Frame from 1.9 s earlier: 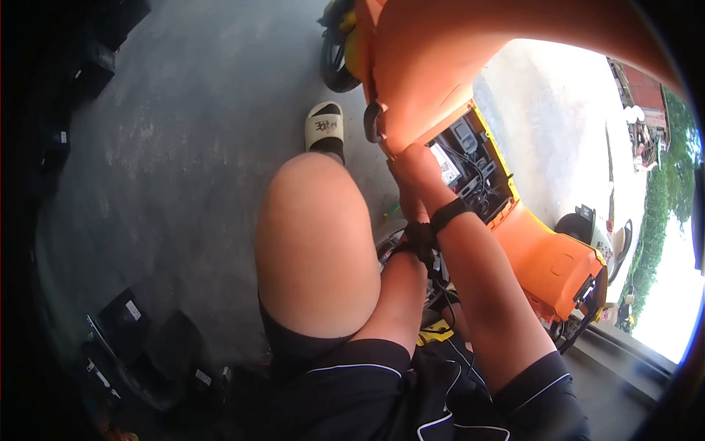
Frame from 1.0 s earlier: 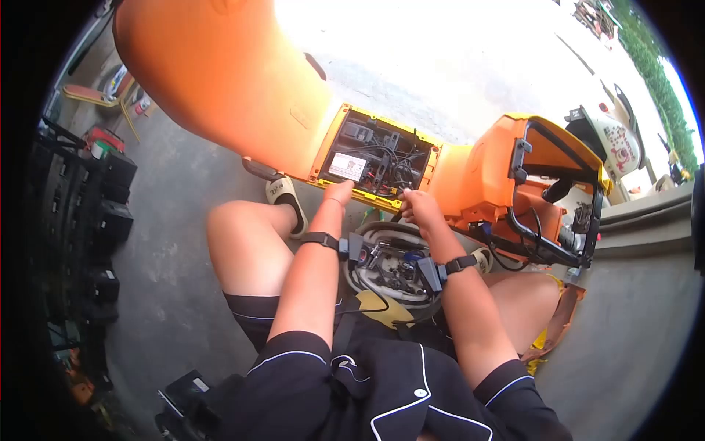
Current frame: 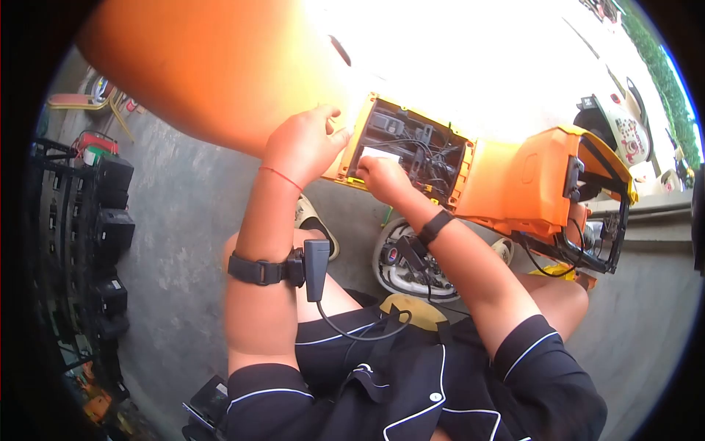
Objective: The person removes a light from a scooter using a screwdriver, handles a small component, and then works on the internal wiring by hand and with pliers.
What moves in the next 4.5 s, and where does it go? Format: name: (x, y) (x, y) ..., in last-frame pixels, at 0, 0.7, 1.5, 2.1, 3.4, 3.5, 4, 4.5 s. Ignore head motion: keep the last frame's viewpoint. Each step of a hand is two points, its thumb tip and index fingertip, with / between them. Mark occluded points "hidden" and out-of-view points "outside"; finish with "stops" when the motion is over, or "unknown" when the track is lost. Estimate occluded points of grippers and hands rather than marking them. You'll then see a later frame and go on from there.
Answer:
left hand: (344, 132)/(333, 116) (311, 122)/(300, 113) (305, 121)/(298, 115) (296, 117)/(288, 111) (300, 109)/(291, 103) stops
right hand: (360, 170)/(363, 169) (346, 175)/(345, 175) (335, 178)/(338, 179) (342, 177)/(345, 176) (339, 176)/(335, 175) (342, 178)/(337, 176) (345, 178)/(337, 176) (338, 173)/(329, 174)

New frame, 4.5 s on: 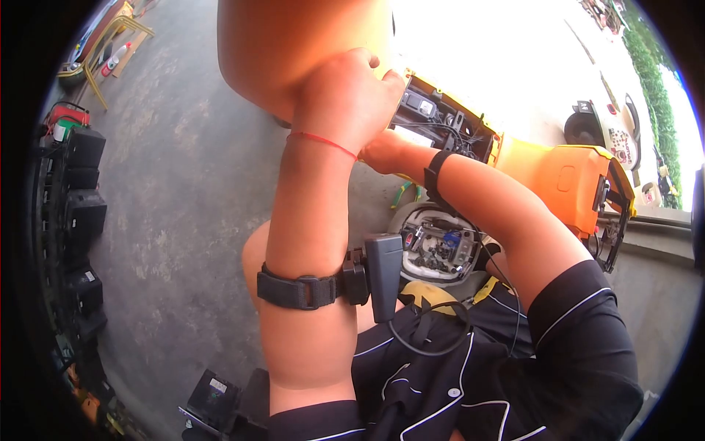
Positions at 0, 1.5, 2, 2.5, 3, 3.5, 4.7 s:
left hand: (392, 77)/(365, 65) (400, 66)/(368, 73) (393, 89)/(374, 94) (362, 169)/(359, 172) (393, 157)/(379, 159) (384, 154)/(384, 158) (402, 162)/(394, 162)
right hand: (364, 151)/(352, 151) (370, 161)/(374, 162) (405, 162)/(411, 165) (521, 234)/(519, 234) (517, 229)/(511, 230) (517, 228)/(511, 226) (522, 237)/(522, 236)

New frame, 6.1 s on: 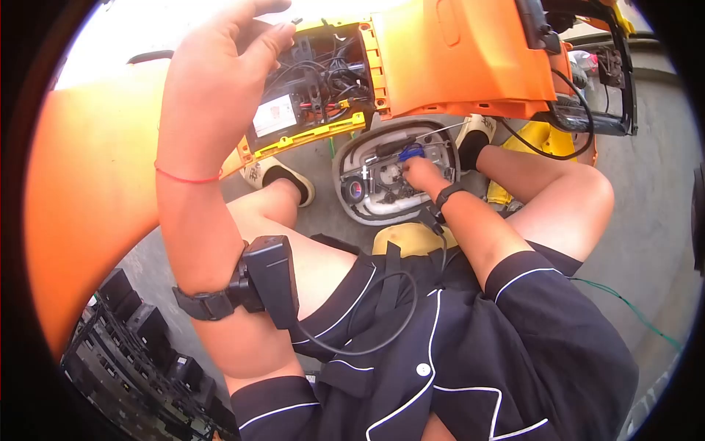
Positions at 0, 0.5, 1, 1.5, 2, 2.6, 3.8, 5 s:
short dark screwdriver bit: (295, 22) (283, 37) (294, 31) (295, 20) (214, 38) (157, 116) (177, 70) (247, 27)
left hand: (290, 34)/(293, 12) (293, 42)/(282, 20) (294, 42)/(294, 22) (293, 36)/(291, 16) (212, 46)/(219, 32) (149, 119)/(156, 103) (169, 78)/(183, 62) (216, 23)/(226, 19)
right hand: (407, 174)/(408, 171) (399, 173)/(399, 171) (396, 172)/(396, 170) (390, 151)/(386, 152) (342, 168)/(342, 166) (287, 151)/(286, 149) (317, 182)/(323, 182) (298, 23)/(287, 25)

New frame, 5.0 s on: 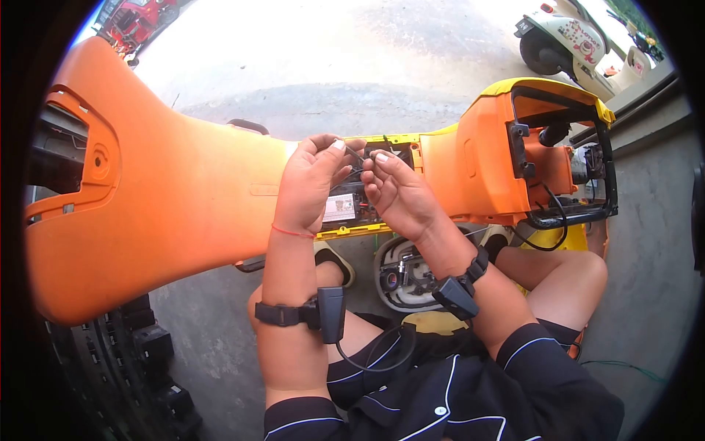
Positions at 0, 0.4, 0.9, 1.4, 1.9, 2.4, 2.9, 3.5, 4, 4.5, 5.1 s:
short dark screwdriver bit: (354, 152) (353, 151) (358, 152) (356, 137) (340, 164) (334, 149) (313, 139) (308, 137) (299, 139) hidden hidden
small metal screw: (372, 158) (368, 160) (368, 152) (358, 124) hidden hidden hidden hidden hidden hidden hidden
left hand: (336, 143)/(339, 139) (340, 145)/(341, 139) (349, 144)/(346, 137) (356, 152)/(357, 142) (330, 164)/(330, 160) (281, 154)/(284, 153) (256, 181)/(261, 174) (358, 212)/(344, 193) (354, 204)/(340, 184) (353, 210)/(337, 184) (354, 214)/(338, 190)
right hand: (382, 157)/(374, 155) (378, 160)/(369, 155) (378, 157)/(366, 154) (368, 154)/(353, 155) (348, 153)/(342, 157) (343, 143)/(336, 147) (319, 131)/(318, 134) (310, 130)/(311, 131) (306, 137)/(303, 136) (299, 141)/(302, 140) (292, 142)/(307, 139)

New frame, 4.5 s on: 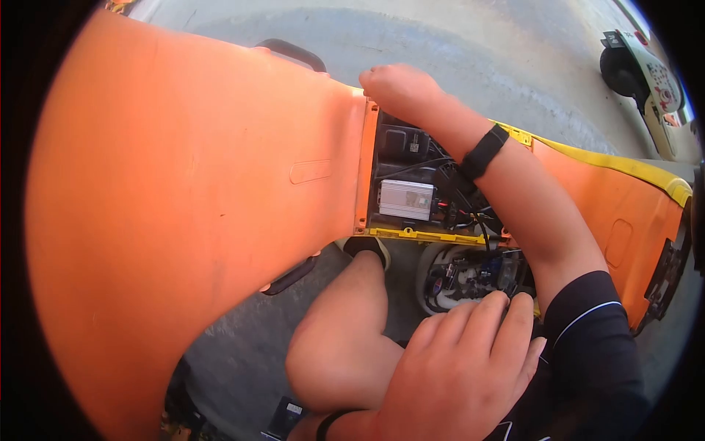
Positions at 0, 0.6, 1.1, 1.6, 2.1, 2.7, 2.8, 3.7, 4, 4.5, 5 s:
left hand: (534, 342)/(531, 297) (531, 343)/(525, 303) (540, 347)/(535, 306) (537, 342)/(532, 293) (538, 310)/(526, 299) (533, 301)/(526, 295) (534, 295)/(523, 291) (544, 296)/(525, 286) (538, 292)/(519, 282) (535, 293)/(516, 280) (528, 296)/(506, 269)

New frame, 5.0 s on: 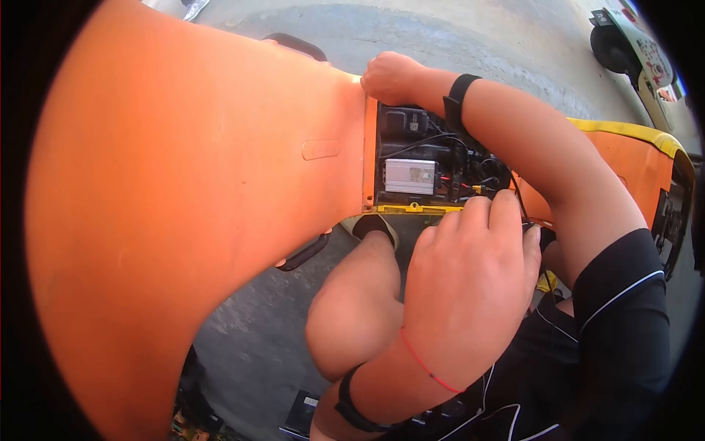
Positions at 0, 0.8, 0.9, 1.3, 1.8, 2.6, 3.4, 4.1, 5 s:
left hand: (530, 234)/(506, 210) (523, 237)/(499, 218) (516, 232)/(493, 219) (491, 224)/(468, 201) (490, 220)/(464, 195) (436, 153)/(400, 141) (372, 77)/(357, 80) (366, 86)/(354, 91) (330, 64)/(320, 64)
right hand: (375, 86)/(381, 88) (371, 92)/(376, 95) (368, 90)/(371, 95) (378, 83)/(379, 79) (378, 87)/(386, 88) (434, 148)/(442, 147) (462, 190)/(462, 181) (496, 188)/(496, 178) (566, 242)/(560, 230)

